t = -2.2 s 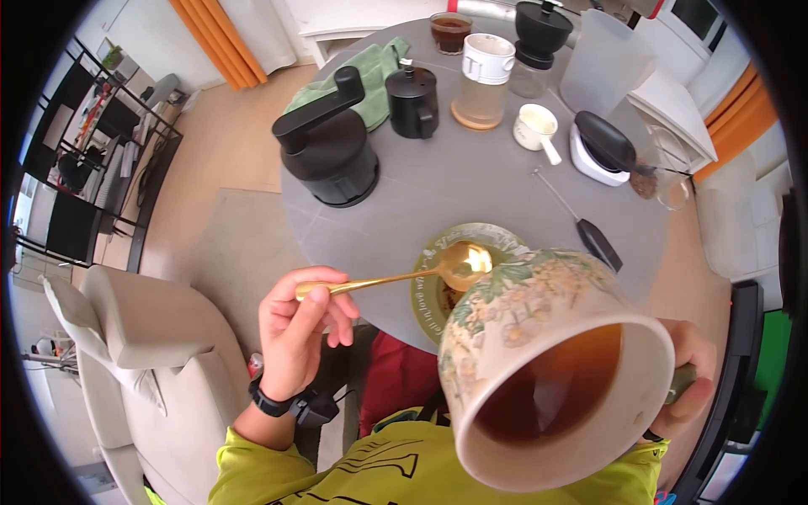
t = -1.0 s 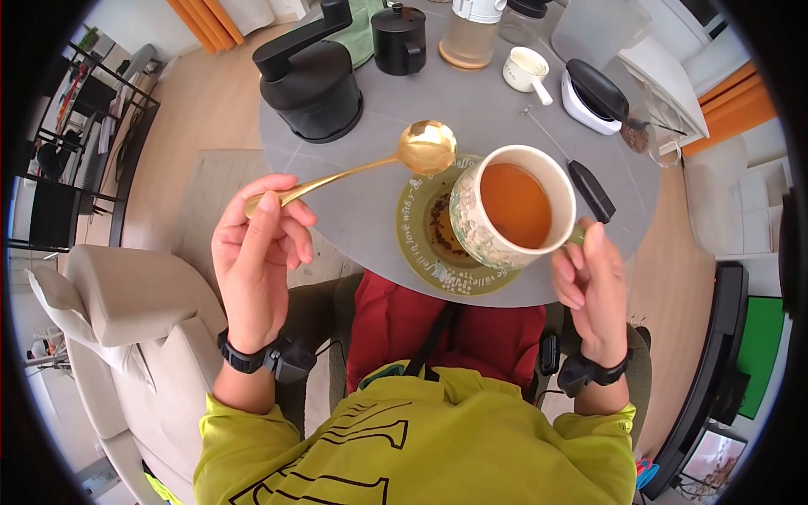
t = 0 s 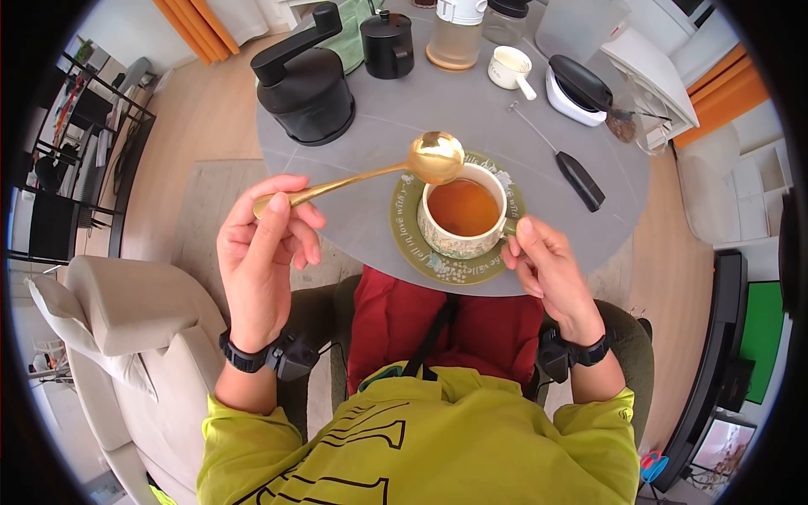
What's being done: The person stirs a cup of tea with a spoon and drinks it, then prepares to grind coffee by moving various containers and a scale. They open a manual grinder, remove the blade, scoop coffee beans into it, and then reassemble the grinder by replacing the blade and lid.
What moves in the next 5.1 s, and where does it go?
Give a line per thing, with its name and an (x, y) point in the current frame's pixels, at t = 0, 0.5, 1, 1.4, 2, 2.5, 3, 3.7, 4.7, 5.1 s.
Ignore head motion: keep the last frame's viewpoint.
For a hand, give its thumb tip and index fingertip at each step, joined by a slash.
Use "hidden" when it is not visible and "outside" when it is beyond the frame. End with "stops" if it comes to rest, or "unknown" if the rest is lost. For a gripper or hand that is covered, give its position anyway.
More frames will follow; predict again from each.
floral ceramic teacup: (462, 212) (463, 213) (463, 213) (463, 213) (463, 213) (463, 213) (463, 213) (463, 213) (458, 152) (456, 151)
long gold spoon: (370, 174) (388, 187) (439, 207) (451, 209) (422, 218) (405, 215) (406, 160) (418, 182) (415, 133) (415, 133)
green patterned saucer: (457, 221) (457, 221) (457, 221) (457, 221) (457, 221) (457, 221) (457, 221) (454, 216) (452, 161) (453, 160)
left hand: (273, 193)/(301, 179) (300, 202)/(325, 187) (392, 205)/(405, 192) (410, 204)/(419, 195) (363, 250)/(361, 246) (348, 249)/(350, 247) (347, 179)/(348, 180) (389, 205)/(385, 195) (392, 150)/(389, 142) (388, 157)/(382, 141)
right hand: (525, 217)/(516, 252) (517, 231)/(505, 246) (516, 236)/(521, 226) (516, 239)/(518, 230) (515, 237)/(516, 230) (517, 235)/(515, 231) (514, 238)/(514, 233) (516, 247)/(530, 208) (515, 170)/(531, 143) (512, 174)/(530, 142)

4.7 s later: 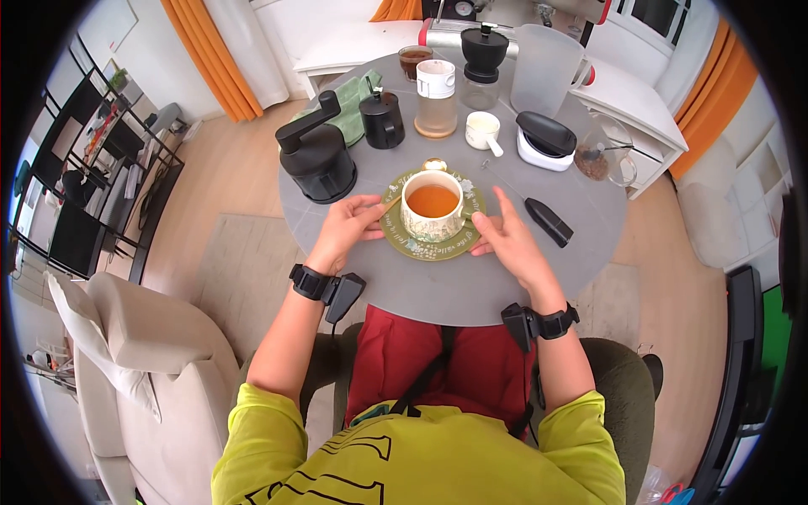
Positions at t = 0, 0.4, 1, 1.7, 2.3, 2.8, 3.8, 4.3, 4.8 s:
small white handled pitcher: (481, 130) (481, 130) (481, 130) (478, 129) (475, 32) (439, 43) stops
left hand: (381, 206)/(381, 200) (377, 211)/(375, 199) (391, 339)/(384, 364) (355, 311)/(347, 336) (363, 324)/(346, 348) (343, 297)/(326, 323) (283, 259)/(282, 285) (297, 244)/(292, 271) (324, 243)/(319, 268)
right hand: (474, 214)/(497, 193) (473, 218)/(495, 192) (524, 159)/(517, 167) (489, 133)/(488, 151) (488, 41)/(490, 58) (452, 52)/(470, 57) (452, 61)/(468, 56) stops

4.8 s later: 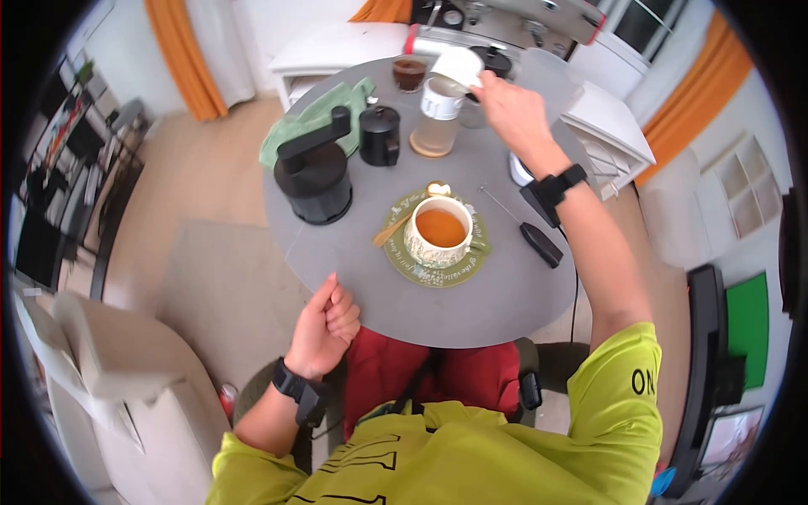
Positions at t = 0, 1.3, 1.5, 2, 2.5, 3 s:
small white handled pitcher: (458, 67) (485, 152) stops
black handheld milk frother: (540, 244) (540, 244) (540, 244) (541, 241) (547, 234) (548, 77)
right hand: (474, 89)/(491, 89) (498, 157)/(492, 175) (502, 155)/(502, 175) (540, 254)/(550, 237) (542, 244)/(551, 229) (557, 87)/(553, 66)

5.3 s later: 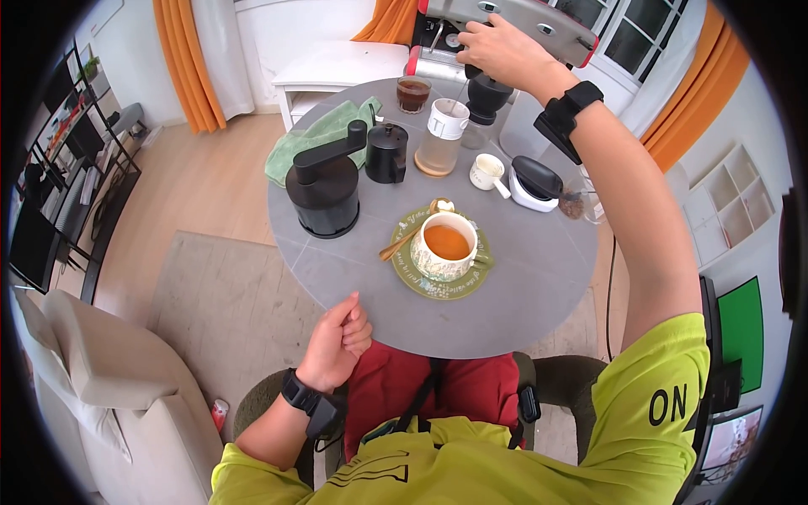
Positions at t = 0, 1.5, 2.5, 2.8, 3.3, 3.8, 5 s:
black handheld milk frother: (476, 62) (487, 58) (490, 60) (496, 65) (503, 63) (566, 176) (525, 261)
right hand: (483, 63)/(468, 58) (502, 54)/(481, 46) (503, 61)/(485, 54) (508, 67)/(493, 57) (516, 63)/(502, 54) (560, 181)/(569, 165) (520, 218)/(537, 181)

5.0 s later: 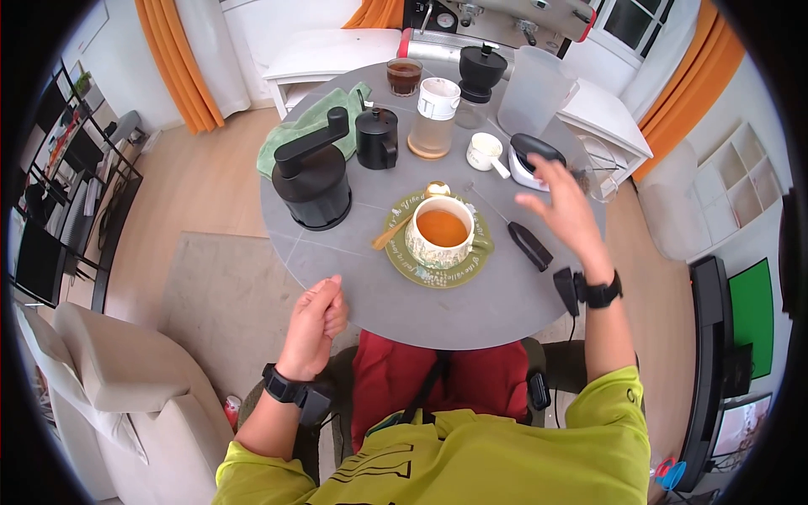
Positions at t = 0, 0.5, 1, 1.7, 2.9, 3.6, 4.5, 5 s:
white cylindrical filter cup: (438, 98) (433, 96) (435, 93) (435, 89) (432, 89) (437, 90) (489, 131) (489, 134)
left hand: (333, 277)/(330, 305) (355, 292)/(348, 319) stops
right hand: (518, 200)/(535, 159) (424, 113)/(447, 64) (424, 104)/(439, 60) (427, 100)/(438, 54) (426, 98)/(438, 53) (432, 101)/(444, 55) (481, 137)/(497, 96) (450, 127)/(461, 74)

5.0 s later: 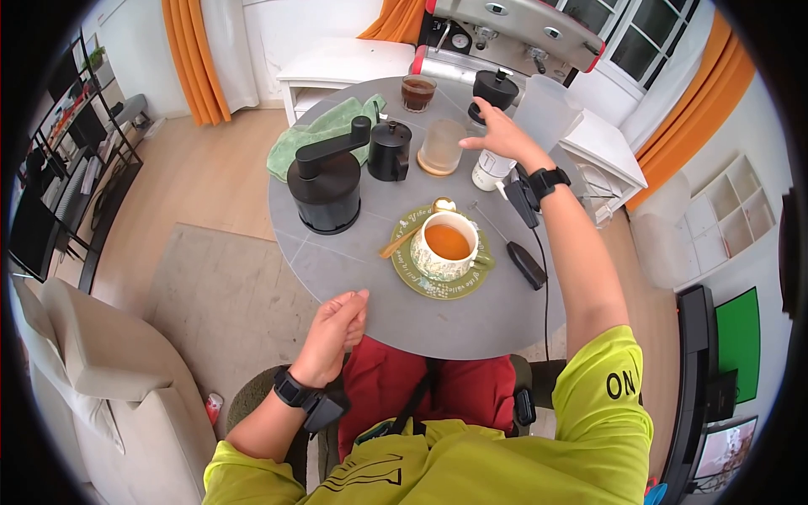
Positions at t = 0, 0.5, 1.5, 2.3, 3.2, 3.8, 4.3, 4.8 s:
left hand: (363, 293)/(355, 319) (359, 292)/(350, 316) (403, 208)/(389, 182) (436, 157)/(451, 121) (454, 148)/(444, 117) (452, 147)/(442, 115) stops
right hand: (461, 147)/(475, 96) (439, 155)/(449, 104) (521, 276)/(512, 282) (514, 286)/(506, 291) stops

